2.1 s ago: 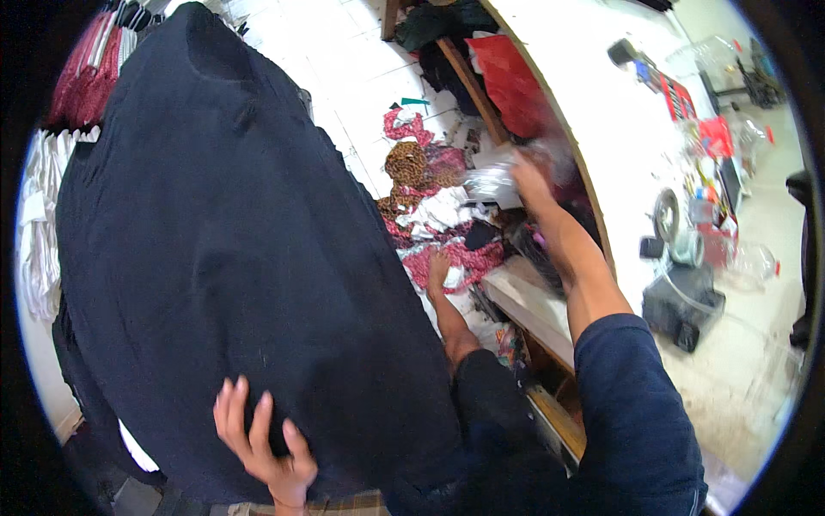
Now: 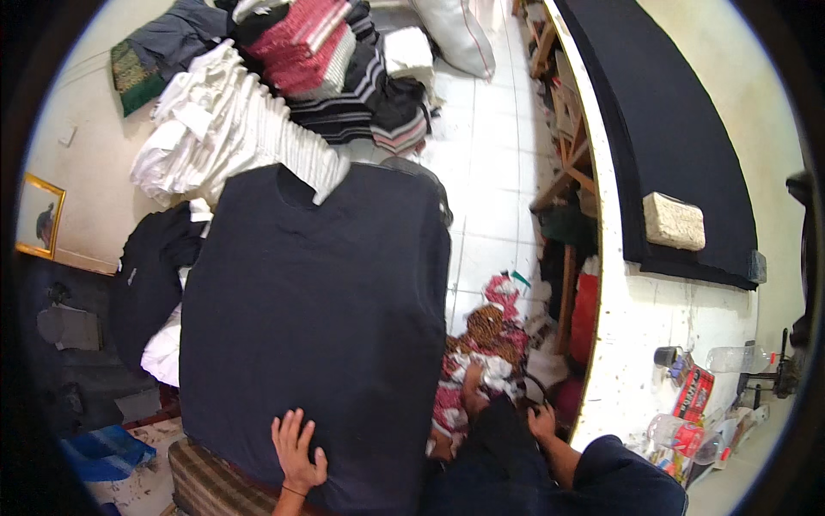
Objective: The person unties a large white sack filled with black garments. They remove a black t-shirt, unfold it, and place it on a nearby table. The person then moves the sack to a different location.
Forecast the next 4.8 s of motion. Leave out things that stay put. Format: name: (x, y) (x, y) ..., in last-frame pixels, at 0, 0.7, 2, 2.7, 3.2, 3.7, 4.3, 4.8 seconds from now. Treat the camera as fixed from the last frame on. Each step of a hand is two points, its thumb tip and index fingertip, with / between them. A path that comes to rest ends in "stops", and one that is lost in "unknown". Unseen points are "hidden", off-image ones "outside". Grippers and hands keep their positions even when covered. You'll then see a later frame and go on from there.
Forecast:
large white woven sack with red and green stripes: (456, 31) (456, 31) (456, 31) (443, 18) (448, 17) (452, 9) (489, 26) (485, 46)
left hand: (318, 448)/(310, 421) (290, 342)/(278, 336) (439, 111)/(441, 116) (414, 5)/(413, 9) outside outside outside/(458, 1) (449, 25)/(455, 27)
right hand: (529, 410)/(535, 408) (542, 289)/(538, 293) (484, 15)/(481, 18) outside outside outside (538, 10)/(534, 16) (544, 25)/(542, 31)

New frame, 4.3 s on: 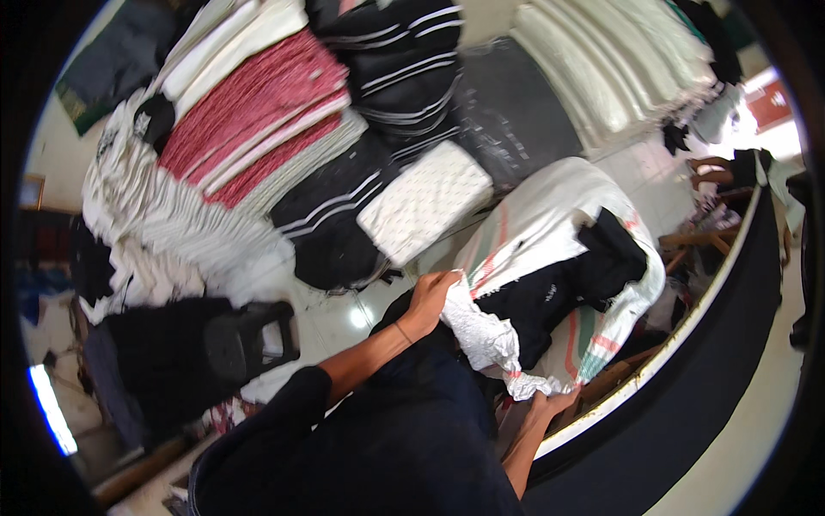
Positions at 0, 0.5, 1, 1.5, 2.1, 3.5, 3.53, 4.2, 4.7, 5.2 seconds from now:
large white woven sack with red and green stripes: (554, 277) (505, 298) (414, 339) (351, 375) (307, 355) (308, 318) (308, 317) (311, 339) (289, 321) (301, 307)
left hand: (457, 274)/(463, 282) (359, 321)/(368, 328) (270, 360)/(277, 365) (222, 386)/(228, 390) (210, 393)/(216, 393) (225, 247)/(236, 251) (225, 247)/(235, 251) (194, 293)/(205, 297) (203, 240)/(212, 246) (237, 241)/(239, 247)
right hand: (581, 382)/(576, 370) (510, 427)/(512, 415) (408, 475)/(408, 462) (315, 506)/(316, 492) (274, 482)/(267, 480) (281, 428)/(279, 415) (281, 427)/(279, 414) (288, 454)/(289, 441) (260, 428)/(248, 427) (284, 439)/(285, 429)

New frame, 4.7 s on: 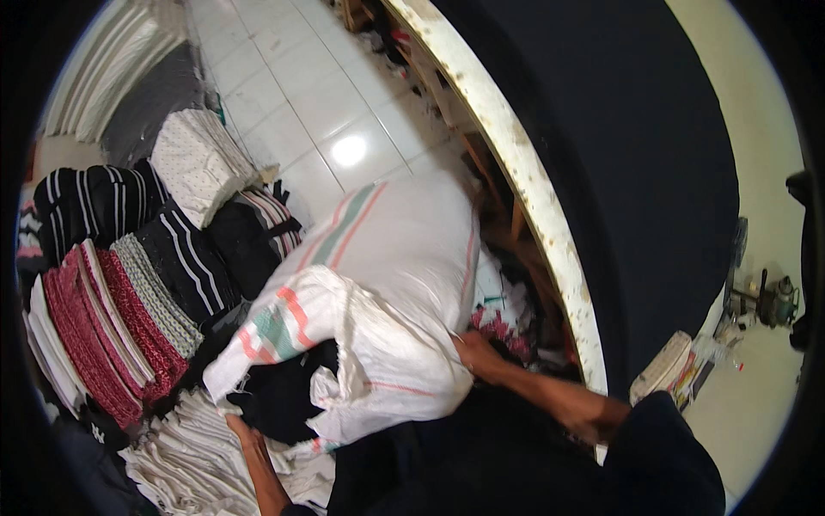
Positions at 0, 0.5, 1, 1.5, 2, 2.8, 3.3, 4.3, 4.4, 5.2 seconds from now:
large white woven sack with red and green stripes: (361, 310) (338, 294) (335, 277) (314, 284) (339, 281) (474, 348) (495, 328) (489, 313) (492, 325) (503, 360)
left hand: (220, 398)/(231, 389) (189, 346)/(201, 347) (192, 338)/(201, 338) (154, 244)/(165, 238) (178, 246)/(185, 236) (365, 319)/(342, 309) (379, 284)/(368, 267) (411, 313)/(393, 302) (434, 340)/(415, 328) (517, 396)/(508, 389)
right hand: (446, 342)/(450, 361) (447, 300)/(434, 299) (457, 268)/(438, 270) (398, 365)/(381, 376) (412, 342)/(399, 355) (506, 406)/(499, 403) (530, 380)/(554, 380) (540, 350)/(545, 331) (546, 349)/(547, 331) (559, 396)/(561, 384)

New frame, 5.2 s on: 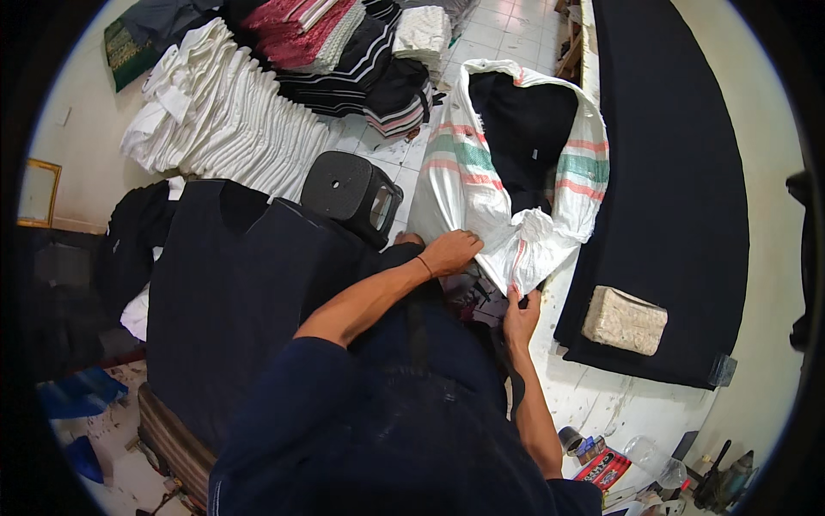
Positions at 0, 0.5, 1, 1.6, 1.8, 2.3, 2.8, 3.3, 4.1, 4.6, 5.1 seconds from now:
large white woven sack with red and green stripes: (509, 174) (492, 169) (489, 195) (478, 286) (472, 301) (457, 334) (454, 348) (445, 355) (434, 388) (405, 431) (406, 436)
left hand: (471, 266)/(472, 249) (479, 263)/(471, 259) (439, 282)/(445, 280) (409, 373)/(417, 371) (404, 383)/(411, 381) (392, 396)/(396, 396) (385, 421)/(391, 419) (394, 406)/(397, 402) (369, 454)/(373, 451) (356, 448)/(359, 444) (336, 480)/(343, 477)
right hand: (510, 287)/(518, 282) (478, 266)/(489, 248) (488, 305)/(496, 302) (455, 399)/(463, 397) (449, 409)/(457, 406) (427, 431)/(435, 429) (420, 448)/(426, 447) (429, 438)/(437, 437) (401, 473)/(408, 473) (385, 475)/(389, 474) (361, 503)/(361, 499)

